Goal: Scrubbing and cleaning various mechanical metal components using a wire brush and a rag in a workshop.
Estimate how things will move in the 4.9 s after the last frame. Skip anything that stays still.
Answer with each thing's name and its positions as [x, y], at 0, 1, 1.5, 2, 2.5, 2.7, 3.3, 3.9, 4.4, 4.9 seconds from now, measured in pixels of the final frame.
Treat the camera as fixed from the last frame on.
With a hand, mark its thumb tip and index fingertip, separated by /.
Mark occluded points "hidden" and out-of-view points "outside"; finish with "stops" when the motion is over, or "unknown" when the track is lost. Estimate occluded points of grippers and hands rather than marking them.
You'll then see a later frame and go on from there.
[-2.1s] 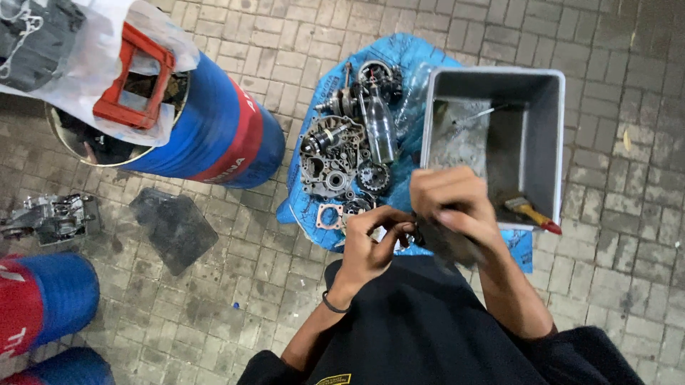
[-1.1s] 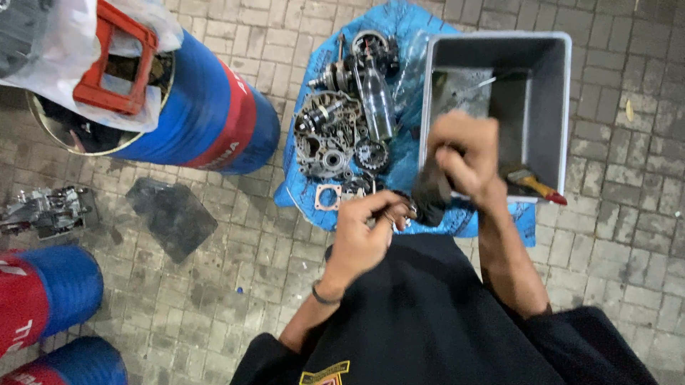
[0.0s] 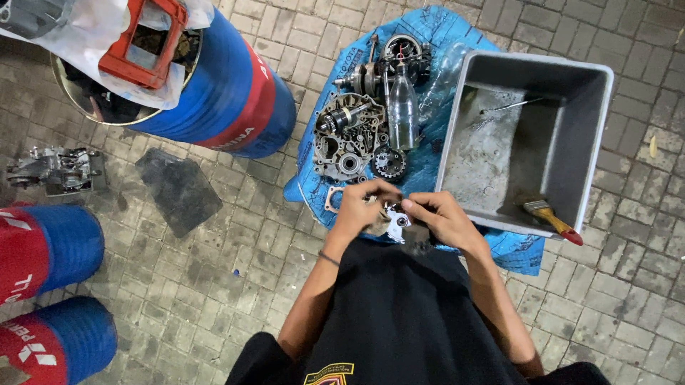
wooden wire brush: [420, 228] [445, 212] [470, 216] [461, 212] [469, 218] [462, 237] [470, 259] [475, 261] [498, 210] [480, 257]
small round metal nut: hidden hidden hidden hidden [394, 186] [414, 195] [450, 233] [440, 237] [434, 230] [425, 228]
left hand: [393, 195]/[397, 193] [370, 142]/[360, 141] [388, 187]/[388, 185] [396, 184]/[396, 185] [409, 183]/[407, 177] [419, 196]/[414, 189] [436, 247]/[429, 218] [434, 235]/[439, 233] [432, 231]/[433, 224] [431, 240]/[429, 235]
right hand: [406, 206]/[419, 230] [439, 187]/[440, 204] [465, 183]/[456, 203] [453, 183]/[450, 204] [462, 190]/[456, 209] [446, 198]/[443, 218] [449, 238]/[437, 223] [448, 234]/[440, 236] [483, 188]/[474, 201] [462, 225]/[463, 237]

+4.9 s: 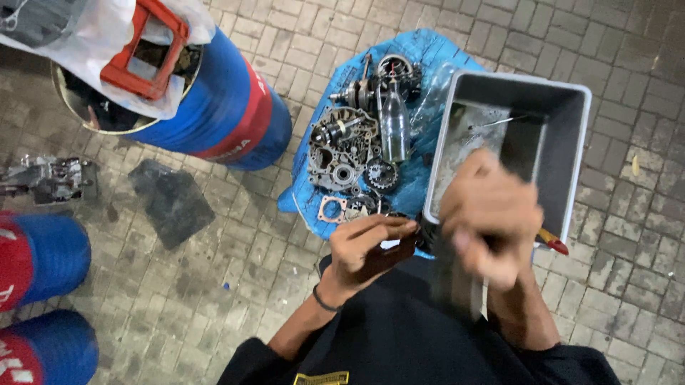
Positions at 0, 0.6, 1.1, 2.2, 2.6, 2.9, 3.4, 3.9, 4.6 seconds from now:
wooden wire brush: [467, 251] [477, 240] [483, 191] [475, 261] [457, 261] [477, 234] [479, 264] [502, 180] [479, 290]
small round metal nut: [415, 228] [415, 245] [409, 232] [425, 247] [430, 236] [416, 219] [430, 227] [428, 231] hidden
left hand: [421, 239]/[419, 234] [415, 256]/[407, 251] [412, 248]/[396, 239] [424, 244]/[424, 238] [425, 236]/[426, 231] [412, 226]/[413, 220] [425, 236]/[425, 229] [424, 233]/[426, 227] [427, 240]/[429, 234]
right hand: [449, 220]/[451, 234] [472, 219]/[469, 229] [465, 189]/[468, 208] [446, 236]/[433, 237] [431, 240]/[424, 238] [467, 214]/[458, 215] [476, 237]/[465, 236] [489, 187]/[492, 192] [479, 262]/[462, 261]

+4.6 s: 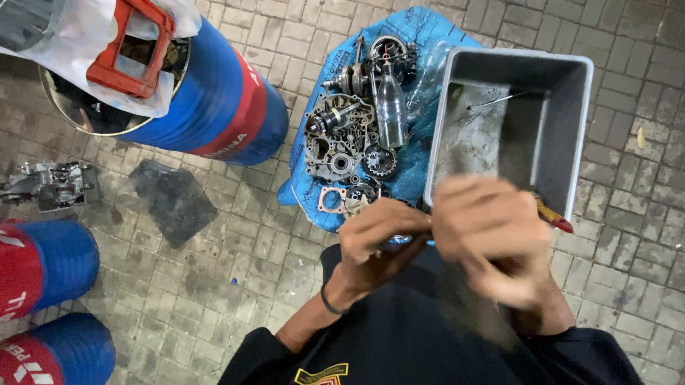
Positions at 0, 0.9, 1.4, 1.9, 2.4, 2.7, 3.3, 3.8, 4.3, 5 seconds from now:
wooden wire brush: [478, 278] [449, 244] [483, 208] [445, 222] [473, 255] [445, 245] [447, 212] [467, 250] [459, 263] [462, 193]
small round metal nut: hidden [418, 213] [404, 202] [413, 223] [414, 219] [415, 221] [415, 226] [430, 233] [422, 233] [411, 233]
left hand: [426, 229]/[427, 223] [408, 220]/[406, 208] [402, 206]/[398, 201] [405, 227]/[409, 221] [410, 228]/[407, 221] [408, 229]/[406, 222] [417, 233]/[407, 236] [423, 241]/[418, 239] [416, 226]/[415, 222] [416, 234]/[407, 237]
right hand: [477, 249]/[461, 249] [414, 223]/[409, 216] [476, 187]/[459, 173] [442, 202]/[425, 194] [459, 217]/[430, 208] [447, 215]/[421, 210] [451, 198]/[434, 201] [468, 219]/[452, 224] [452, 226]/[434, 236] [460, 189]/[442, 195]

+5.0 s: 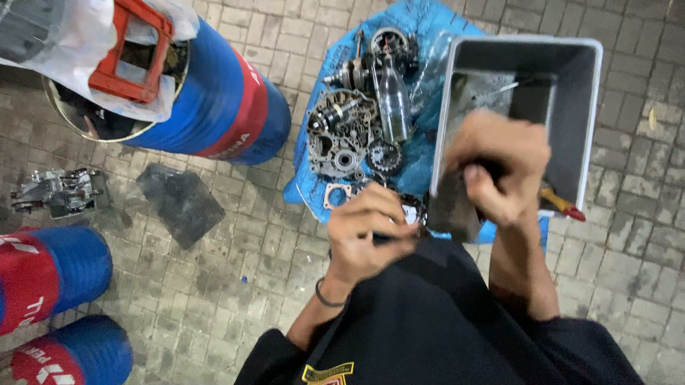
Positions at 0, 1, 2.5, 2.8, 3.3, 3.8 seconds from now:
wooden wire brush: [469, 190] [513, 259] [496, 287] [492, 203] [490, 194] [514, 192]
small round metal nut: [417, 232] [419, 251] [425, 226] [429, 232] [443, 211] [420, 225]
left hand: [422, 233]/[413, 236] [414, 243]/[413, 248] [421, 225]/[423, 230] [428, 225]/[427, 234] [436, 203]/[434, 216] [419, 215]/[416, 228]
right hand: [467, 187]/[448, 193] [480, 227]/[457, 236] [503, 314]/[477, 302] [479, 199]/[469, 200] [484, 218]/[484, 215] [512, 188]/[502, 182]

